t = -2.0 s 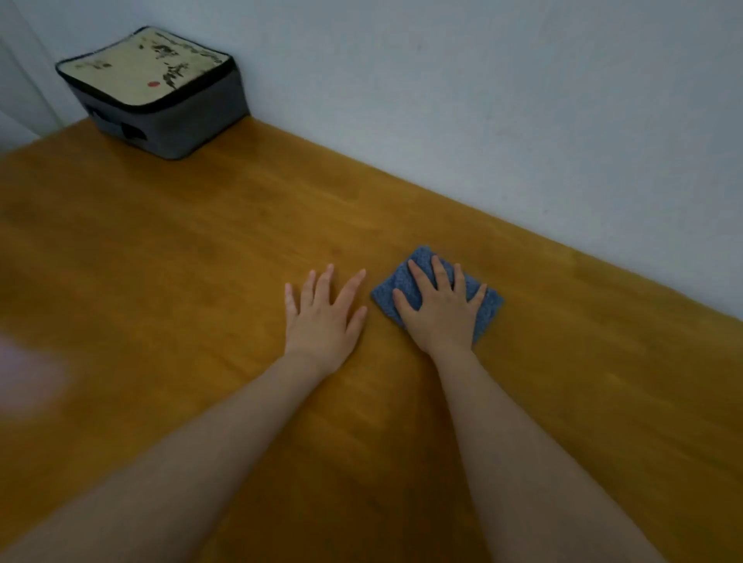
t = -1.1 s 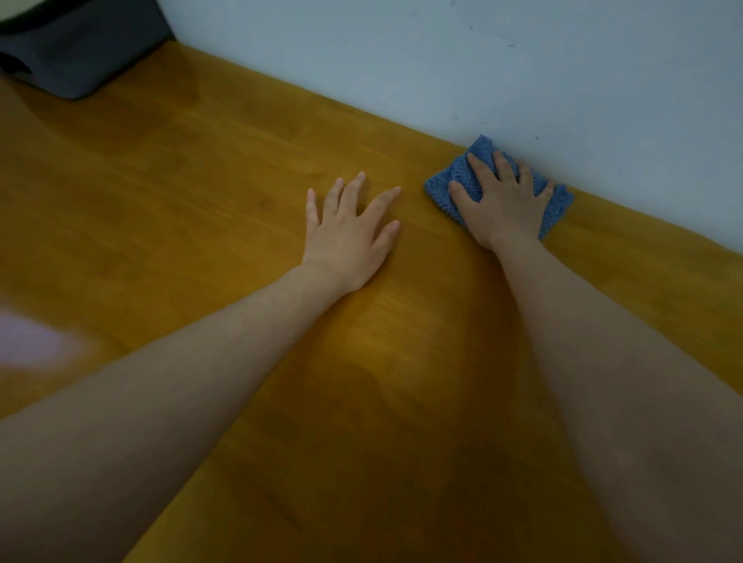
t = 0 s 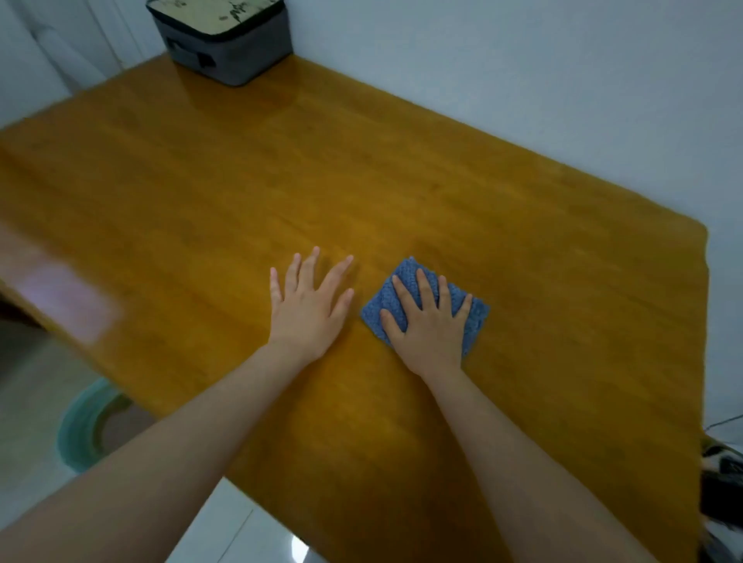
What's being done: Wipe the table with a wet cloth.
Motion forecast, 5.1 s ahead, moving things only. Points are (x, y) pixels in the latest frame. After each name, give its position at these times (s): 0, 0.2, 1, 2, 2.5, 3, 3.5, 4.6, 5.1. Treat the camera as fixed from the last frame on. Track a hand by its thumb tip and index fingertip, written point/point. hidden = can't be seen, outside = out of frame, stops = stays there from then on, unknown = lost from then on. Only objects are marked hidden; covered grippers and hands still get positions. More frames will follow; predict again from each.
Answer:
blue cleaning cloth: (424, 311) (398, 359) (373, 492) (515, 309) (559, 213) (570, 189) (613, 222) (534, 484) outside
left hand: (349, 286)/(347, 252) (321, 327)/(317, 287) (337, 446)/(331, 393) (466, 301)/(460, 266) (535, 213)/(529, 187) (553, 207)/(546, 183) (557, 227)/(551, 199) (484, 456)/(475, 403) (502, 533)/(492, 471)
right hand: (384, 308)/(398, 275) (352, 361)/(368, 325) (302, 517)/(331, 448) (476, 299)/(487, 269) (529, 205)/(536, 184) (545, 183)/(549, 164) (583, 215)/(587, 194) (489, 500)/(487, 441) outside/(464, 548)

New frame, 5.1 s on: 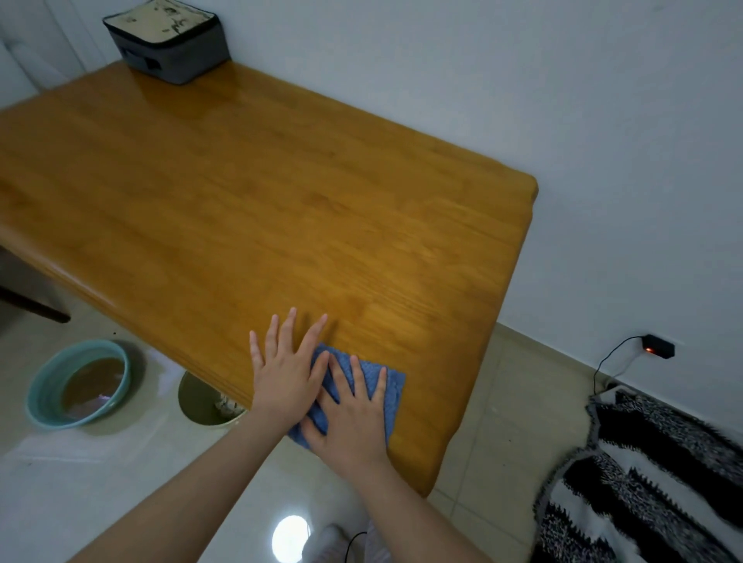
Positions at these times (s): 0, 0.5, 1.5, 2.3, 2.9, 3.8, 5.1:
blue cleaning cloth: (346, 402) (399, 415) (483, 255) (507, 194) (512, 183) (392, 264) (167, 283)
left hand: (325, 347)/(321, 311) (356, 341)/(352, 308) (445, 240)/(442, 216) (464, 201)/(458, 179) (446, 207)/(437, 185) (321, 289)/(300, 267) (63, 319)/(49, 295)
right hand: (298, 415)/(311, 371) (359, 424)/(368, 386) (458, 252)/(465, 236) (489, 191)/(495, 177) (490, 180)/(500, 167) (362, 266)/(367, 243) (125, 300)/(135, 273)

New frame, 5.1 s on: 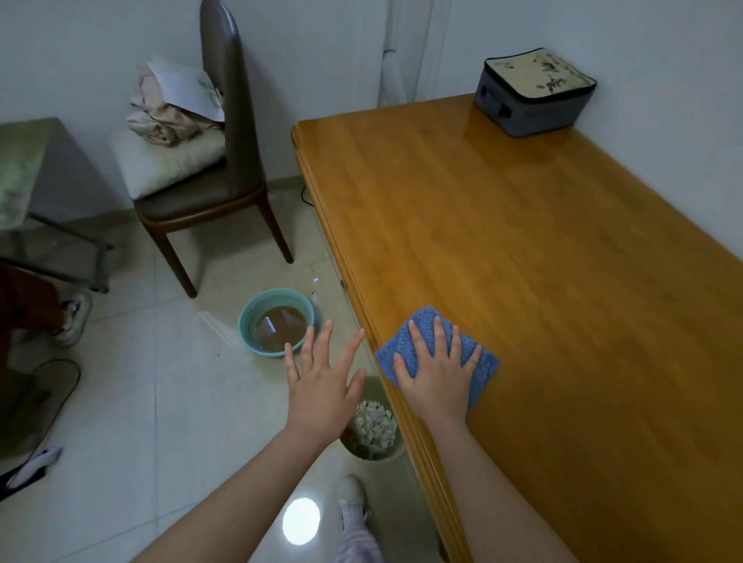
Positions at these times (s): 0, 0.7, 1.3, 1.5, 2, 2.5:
blue cleaning cloth: (438, 359) (366, 242) (343, 190) (340, 174) (299, 171) (274, 282)
left hand: (364, 365)/(358, 326) (326, 237)/(323, 219) (270, 208)/(272, 191) (260, 216)/(262, 199) (254, 228)/(252, 211) (247, 273)/(248, 266)
right hand: (398, 355)/(413, 326) (333, 243)/(344, 221) (317, 188)/(329, 172) (319, 168)/(329, 157) (272, 173)/(275, 164) (276, 276)/(277, 280)

